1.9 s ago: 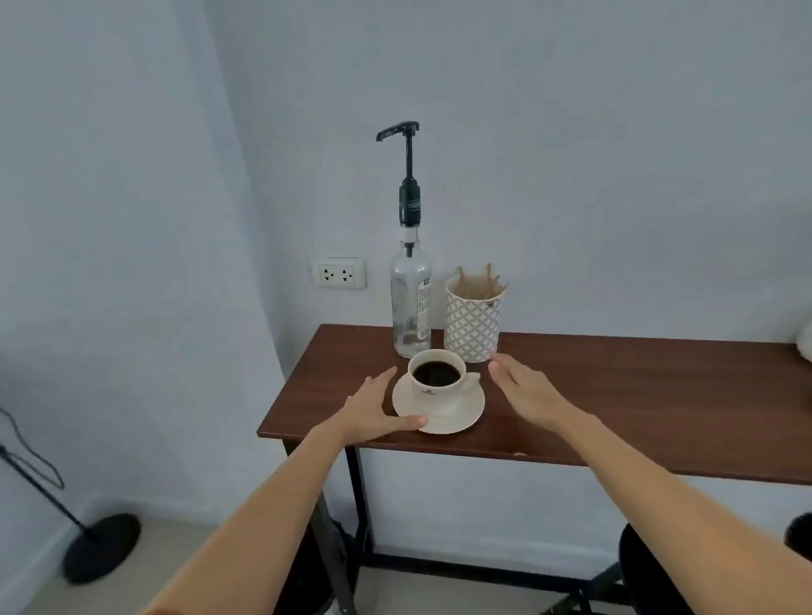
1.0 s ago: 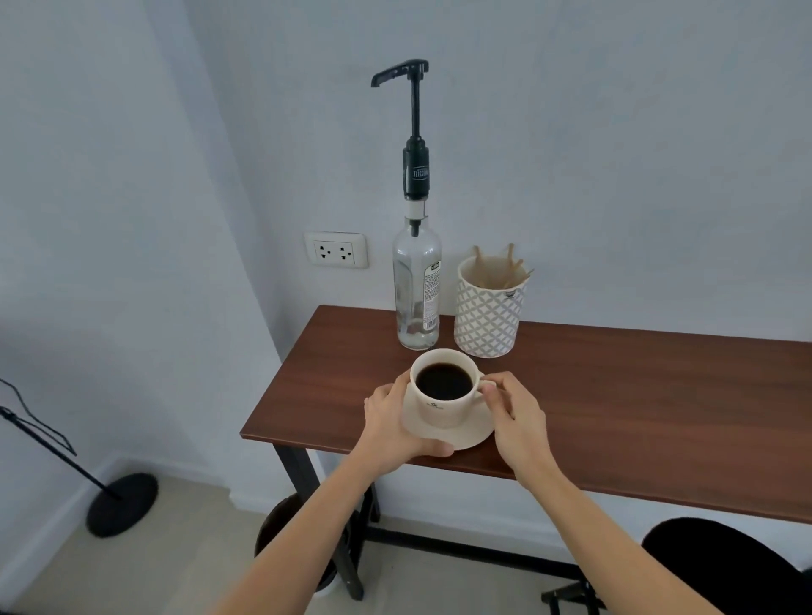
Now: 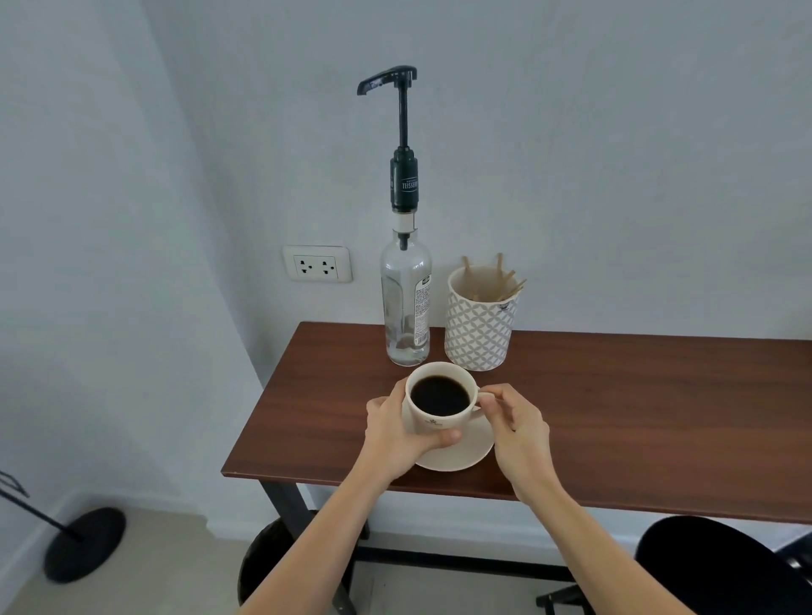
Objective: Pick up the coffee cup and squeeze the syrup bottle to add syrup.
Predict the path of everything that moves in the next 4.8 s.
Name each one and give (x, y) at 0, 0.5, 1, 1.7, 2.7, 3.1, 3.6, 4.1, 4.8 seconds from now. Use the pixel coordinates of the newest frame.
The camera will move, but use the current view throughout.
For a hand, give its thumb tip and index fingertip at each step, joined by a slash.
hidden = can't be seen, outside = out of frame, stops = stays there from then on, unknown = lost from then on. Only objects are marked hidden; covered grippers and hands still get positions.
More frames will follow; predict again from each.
white coffee cup: (440, 401) (443, 397) (428, 358) (373, 220) (353, 151) stops
left hand: (460, 429)/(429, 376) (470, 427)/(436, 375) (453, 392)/(417, 341) (405, 238)/(371, 199) (383, 160)/(352, 129) (382, 163)/(351, 131) (382, 170)/(351, 135) (383, 163)/(358, 125) (385, 165)/(350, 129)
right hand: (485, 395)/(471, 396) (487, 391)/(473, 392) (477, 345)/(462, 349) (436, 173)/(412, 204) (377, 78)/(384, 94) (380, 81)/(386, 95) (381, 90)/(388, 101) (380, 73)/(387, 94) (382, 82)/(390, 97)

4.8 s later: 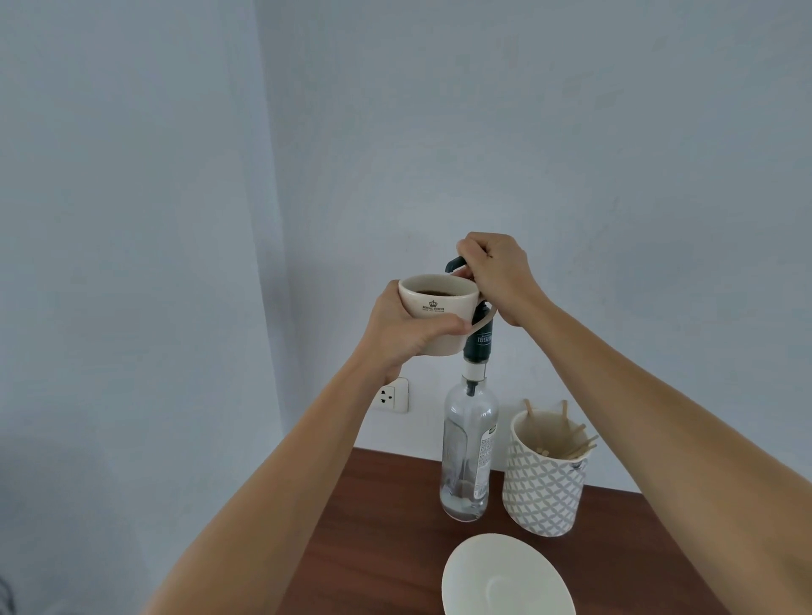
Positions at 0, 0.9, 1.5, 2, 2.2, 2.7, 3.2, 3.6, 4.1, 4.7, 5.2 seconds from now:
white coffee cup: (438, 309) (438, 311) (438, 314) (443, 310) (441, 311) (441, 313) (441, 314) (440, 315) (440, 319) (463, 402) (494, 533)
left hand: (469, 327)/(434, 289) (469, 330)/(435, 291) (469, 331)/(436, 293) (473, 328)/(438, 289) (472, 327)/(440, 290) (471, 329)/(439, 291) (470, 332)/(441, 293) (469, 333)/(438, 295) (469, 335)/(438, 298) (493, 441)/(457, 381) (528, 585)/(486, 500)
right hand: (466, 253)/(474, 268) (465, 254)/(478, 268) (464, 256)/(476, 270) (468, 243)/(469, 264) (471, 245)/(471, 264) (471, 246)/(474, 266) (471, 250)/(471, 268) (470, 253)/(469, 270) (468, 227)/(464, 244) (522, 369)/(491, 387) (546, 506)/(517, 512)

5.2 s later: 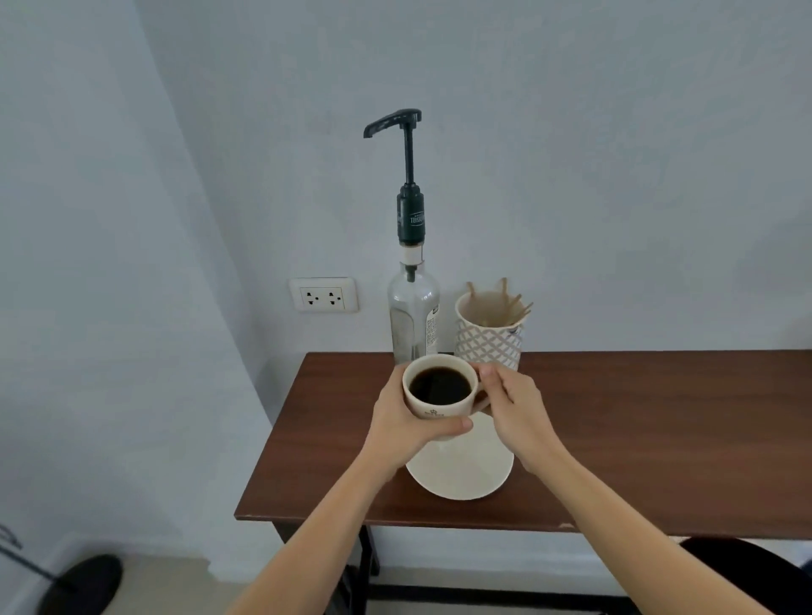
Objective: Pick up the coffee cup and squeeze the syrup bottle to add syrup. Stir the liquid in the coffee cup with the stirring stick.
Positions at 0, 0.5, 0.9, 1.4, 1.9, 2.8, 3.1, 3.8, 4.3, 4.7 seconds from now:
white coffee cup: (440, 394) (451, 426) stops
wooden stirring stick: hidden hidden hidden (512, 320) (495, 392) (476, 414) (486, 391) (496, 403) (498, 398) (491, 390)
left hand: (469, 427)/(432, 370) (482, 464)/(445, 398) (478, 475)/(449, 403) (477, 469)/(440, 407) stops
right hand: (485, 366)/(460, 375) (494, 402)/(467, 405) (540, 336)/(545, 320) (520, 320)/(515, 320) (524, 357)/(523, 363) (469, 404)/(468, 415) (478, 379)/(483, 390) (487, 388)/(486, 404) (485, 388)/(484, 403) (480, 380)/(485, 395)

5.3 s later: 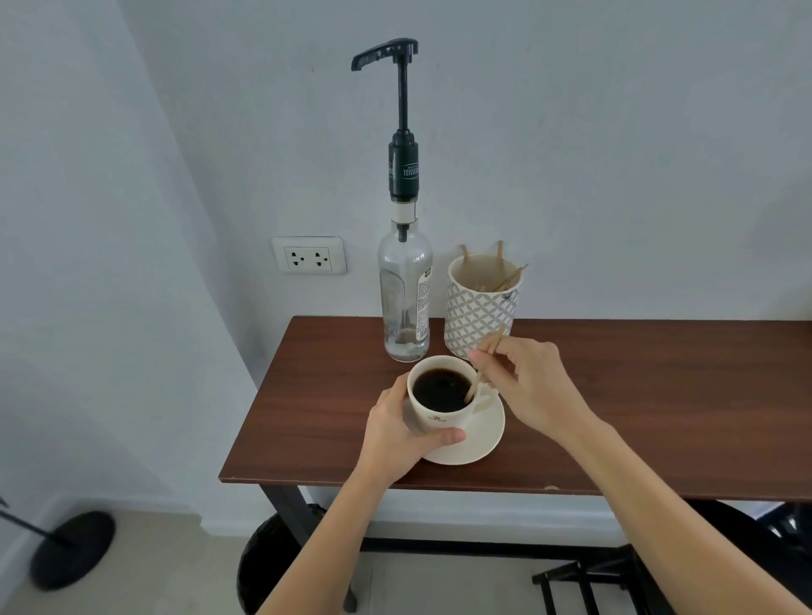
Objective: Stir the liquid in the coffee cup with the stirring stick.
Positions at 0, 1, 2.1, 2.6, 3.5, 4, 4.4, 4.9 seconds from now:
wooden stirring stick: (483, 368) (490, 365) (463, 374) (459, 370) (465, 371) (458, 377) (477, 368) (509, 354)
right hand: (473, 352)/(475, 370) (480, 352)/(477, 371) (456, 362)/(451, 376) (451, 360)/(446, 374) (456, 360)/(455, 378) (452, 370)/(448, 383) (472, 356)/(469, 373) (510, 340)/(498, 351)

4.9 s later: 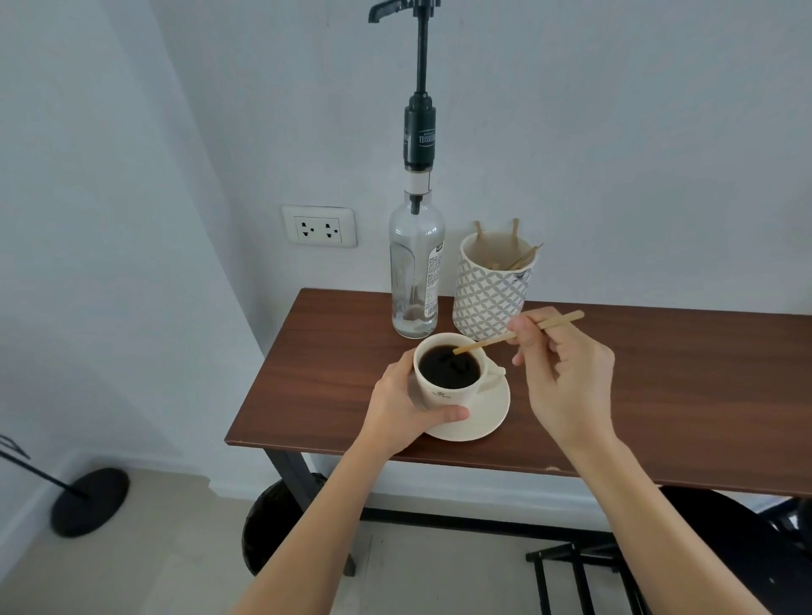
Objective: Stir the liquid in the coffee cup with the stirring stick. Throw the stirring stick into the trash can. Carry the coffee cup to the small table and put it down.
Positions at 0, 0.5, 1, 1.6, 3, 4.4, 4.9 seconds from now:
white coffee cup: (449, 372) (451, 376) (449, 372) (449, 372) (449, 372) (454, 413) (460, 445)
white saucer: (463, 403) (463, 403) (463, 403) hidden (452, 398) (453, 443) (457, 475)
wooden stirring stick: (519, 332) (540, 316) (255, 340) (188, 444) hidden hidden hidden
left hand: (468, 412)/(438, 349) (463, 428)/(437, 339) (166, 325)/(160, 311) (178, 334)/(179, 302) (434, 403)/(422, 352) (435, 449)/(426, 382) (432, 491)/(420, 416)
right hand: (521, 318)/(508, 329) (563, 290)/(541, 309) (274, 316)/(253, 333) (193, 434)/(196, 440) (494, 394)/(492, 374) (471, 470)/(489, 423) (479, 504)/(491, 451)

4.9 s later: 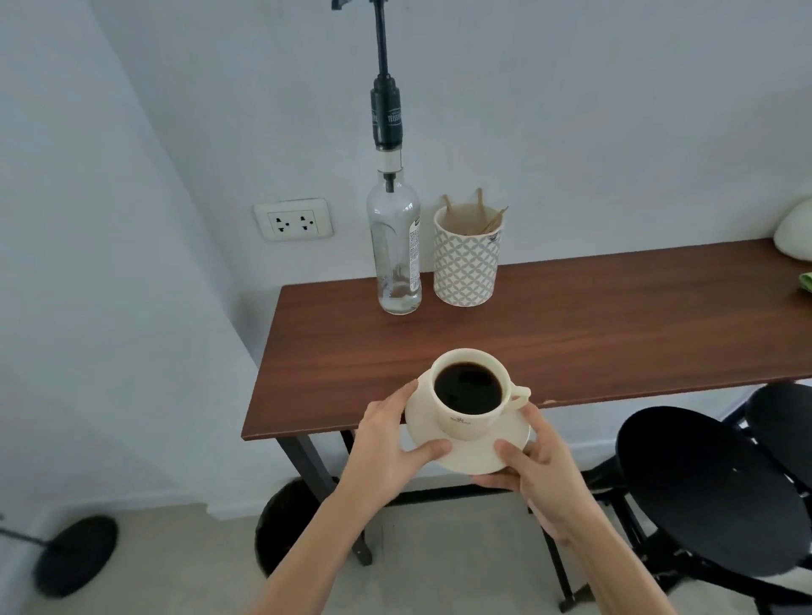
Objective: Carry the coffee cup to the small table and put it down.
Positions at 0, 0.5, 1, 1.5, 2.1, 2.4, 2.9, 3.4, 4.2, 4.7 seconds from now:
white coffee cup: (468, 393) (396, 447) outside hidden hidden hidden hidden hidden hidden hidden
white saucer: (468, 424) (421, 504) hidden hidden hidden hidden hidden hidden hidden hidden
left hand: (450, 440)/(426, 378) (401, 530)/(349, 459) outside unknown
right hand: (492, 443)/(495, 396) (446, 485)/(438, 403) outside unknown

